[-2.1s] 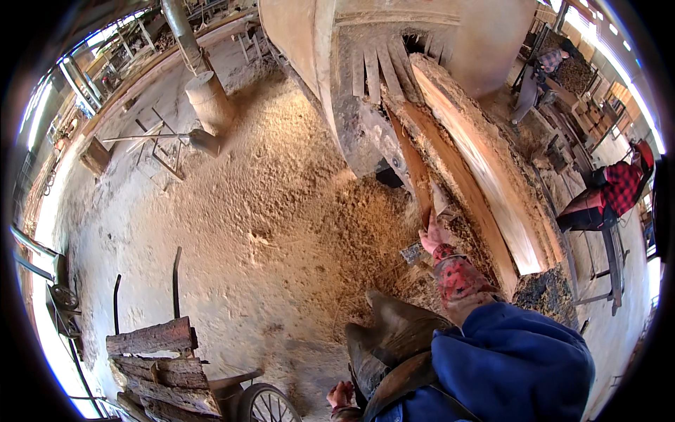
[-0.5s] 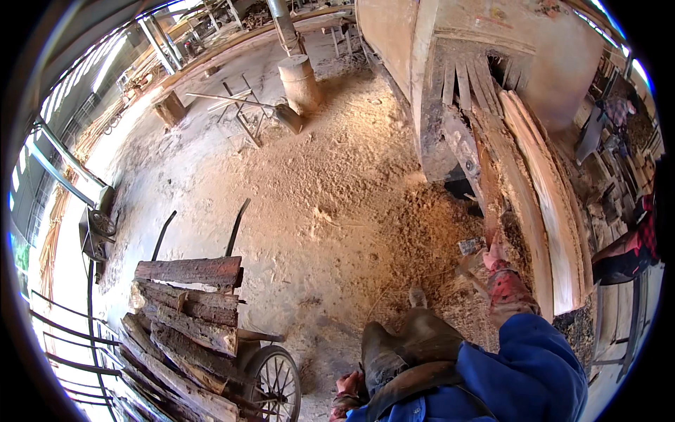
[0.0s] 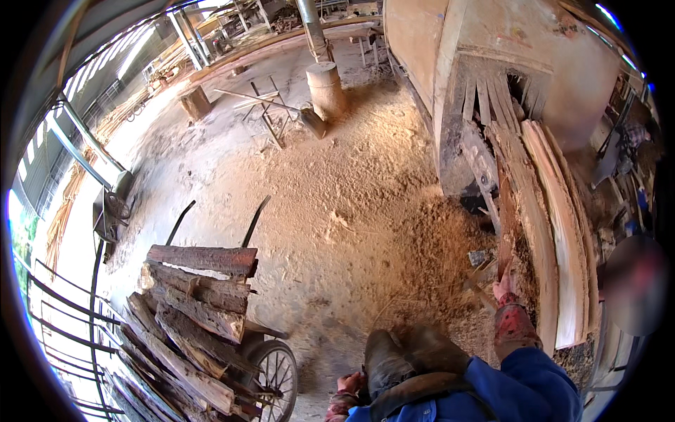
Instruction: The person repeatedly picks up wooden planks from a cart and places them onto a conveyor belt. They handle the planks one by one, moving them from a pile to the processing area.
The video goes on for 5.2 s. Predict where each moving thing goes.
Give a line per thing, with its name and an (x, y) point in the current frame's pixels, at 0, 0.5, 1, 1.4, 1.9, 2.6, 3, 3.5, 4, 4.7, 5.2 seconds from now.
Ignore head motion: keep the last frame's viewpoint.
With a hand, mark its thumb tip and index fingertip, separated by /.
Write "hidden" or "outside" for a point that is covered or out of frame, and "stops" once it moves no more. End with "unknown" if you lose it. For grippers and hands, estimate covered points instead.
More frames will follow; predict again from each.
long bark-covered slab: (506, 219) (511, 222) (513, 231) (512, 222) (521, 248) (525, 274) (518, 270) (416, 167) (239, 223) (201, 322) (182, 329)
left hand: (358, 370)/(362, 372) (366, 375)/(368, 377) (361, 394)/(362, 395) (346, 389)/(343, 393) (338, 376)/(338, 379) (503, 301)/(509, 312) (511, 306)/(520, 311) (456, 288)/(454, 276) (312, 338)/(310, 317) (238, 339)/(243, 332) (199, 340)/(204, 334)
right hand: (503, 281)/(516, 260) (502, 282)/(515, 260) (502, 287)/(516, 267) (492, 298)/(511, 277) (491, 333)/(505, 317) (498, 375)/(512, 358) (493, 383)/(507, 365) (455, 344)/(455, 340) (387, 348)/(388, 334) (287, 344)/(297, 332) (238, 339)/(243, 330)

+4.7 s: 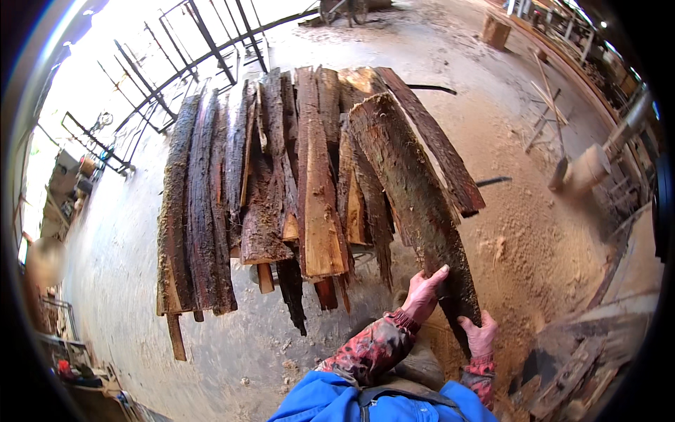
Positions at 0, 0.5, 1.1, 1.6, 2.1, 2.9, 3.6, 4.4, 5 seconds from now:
long bark-covered slab: (413, 195) (374, 164) (297, 101) (272, 126) stops
left hand: (446, 268)/(447, 264) (406, 212)/(405, 208) (308, 269)/(312, 260) (309, 296)/(314, 288) (353, 322)/(358, 317) (397, 353)/(395, 353) (365, 352)/(363, 351) (399, 402)/(393, 404) (397, 401)/(395, 404)
right hand: (461, 317)/(470, 316) (435, 260)/(439, 255) (320, 155)/(326, 158) (300, 221)/(304, 214) (347, 303)/(349, 297) (430, 389)/(427, 390) outside outside outside

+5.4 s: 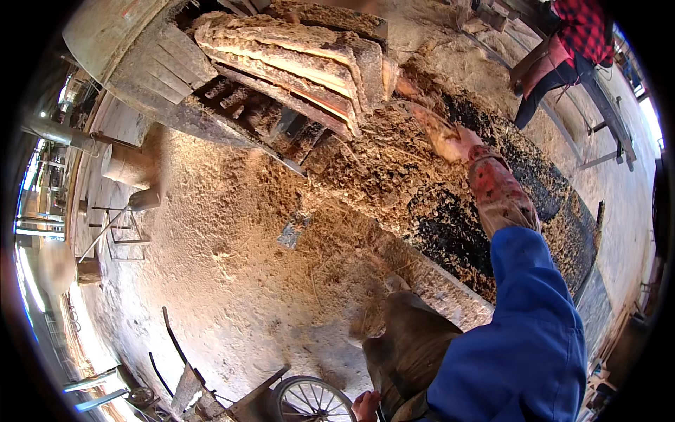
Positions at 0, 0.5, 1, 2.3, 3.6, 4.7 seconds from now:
thin wood strip: (406, 105) (352, 216) (285, 343) outside hidden hidden
tapered sawdust-covered offcut: (432, 127) (392, 261) (316, 368) outside hidden hidden
left hand: (369, 392)/(372, 398) (353, 366)/(357, 364) (343, 391)/(347, 391) (402, 405)/(405, 402) (350, 403)/(353, 401) (365, 397)/(367, 403)
right hand: (448, 140)/(451, 134) (415, 295)/(418, 291) (356, 366)/(363, 357) outside (383, 349)/(390, 344) (402, 312)/(410, 310)

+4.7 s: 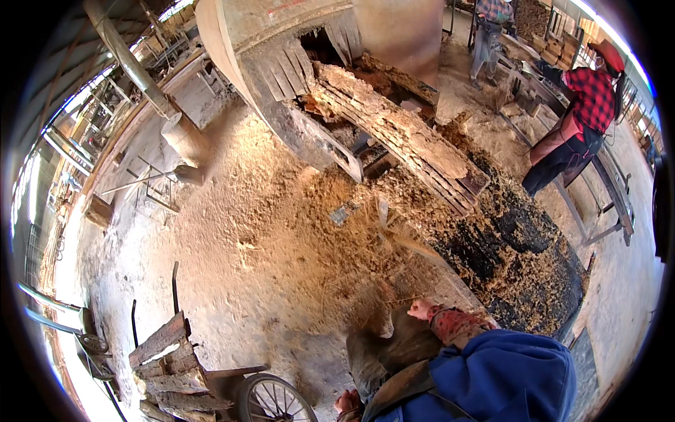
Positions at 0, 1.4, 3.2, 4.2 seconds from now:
narrow-waisted bark piece: hidden (372, 73) (319, 134) (299, 223)
left hand: (346, 391)/(346, 398) (310, 318)/(313, 322) (302, 166)/(308, 167) (298, 231)/(298, 227)
right hand: (407, 312)/(413, 313) (408, 94)/(413, 94) (350, 171)/(353, 167) (374, 161)/(386, 167)

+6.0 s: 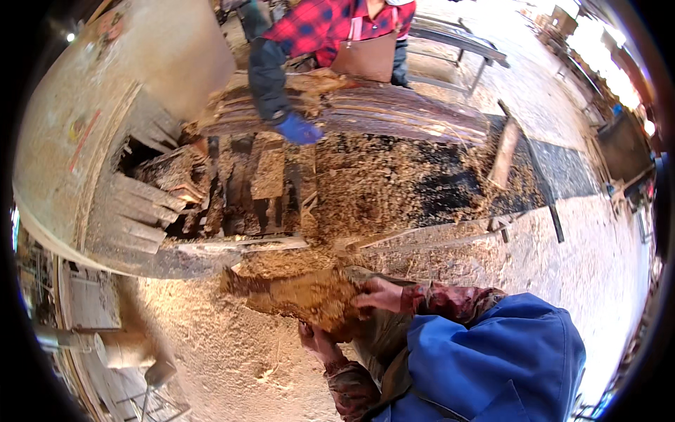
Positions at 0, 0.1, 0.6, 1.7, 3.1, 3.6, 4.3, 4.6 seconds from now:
narrow-waisted bark piece: (295, 294) (310, 298) (328, 317) (351, 331) (376, 339) (378, 364) (389, 383) (392, 385)
short flat wood offcut: (280, 263) (290, 265) (304, 296) (331, 305) hidden hidden hidden hidden
pale smooth wood plank: (504, 153) (504, 153) (504, 153) (509, 156) (329, 333) (336, 387) (358, 410) (368, 419)
left hand: (315, 322)/(310, 316) (319, 321)/(315, 315) (356, 326)/(346, 321) (403, 324)/(385, 330) (417, 377)/(391, 376) (422, 396)/(396, 395) (433, 402)/(418, 397) (440, 401)/(427, 401)
right hand: (356, 298)/(352, 298) (367, 312)/(369, 317) (402, 298)/(406, 306) (496, 182)/(508, 180) (434, 304)/(420, 308) (431, 334)/(417, 338) (421, 343)/(413, 350) (425, 347)/(419, 351)

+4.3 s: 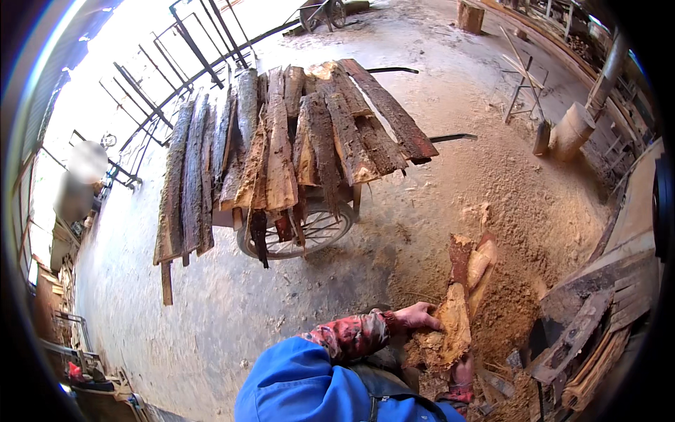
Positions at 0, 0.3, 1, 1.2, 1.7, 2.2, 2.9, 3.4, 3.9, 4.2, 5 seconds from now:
narrow-waisted bark piece: (454, 306) (442, 299) (369, 253) (340, 236) (248, 179) (225, 189) (229, 189) (213, 146) (214, 115) (214, 115) hidden
short flat wood offcut: hidden hidden hidden hidden (230, 131) (211, 158) (215, 160) (209, 175) (209, 175) (209, 175) hidden
pale smooth wood plank: (480, 272) (465, 265) (366, 206) (327, 182) (251, 153) (257, 147) (248, 142) (248, 142) (248, 142) (248, 142) hidden
left hand: (443, 327)/(445, 318) (430, 327)/(426, 311) (318, 281)/(326, 259) (280, 257)/(289, 235) (197, 193)/(199, 179) (207, 214)/(191, 201) (202, 202)/(198, 196) (176, 160)/(179, 154) (218, 143)/(222, 142) (264, 221)/(273, 217) (308, 317)/(307, 317)
right hand: (449, 361)/(452, 351) (444, 359)/(444, 351) (368, 313)/(367, 300) (335, 289)/(335, 276) (249, 200)/(251, 200) (248, 191)/(246, 187) (278, 207)/(283, 205) (326, 248)/(331, 248) (311, 277)/(318, 276) (313, 292)/(319, 291) (357, 386)/(356, 387)

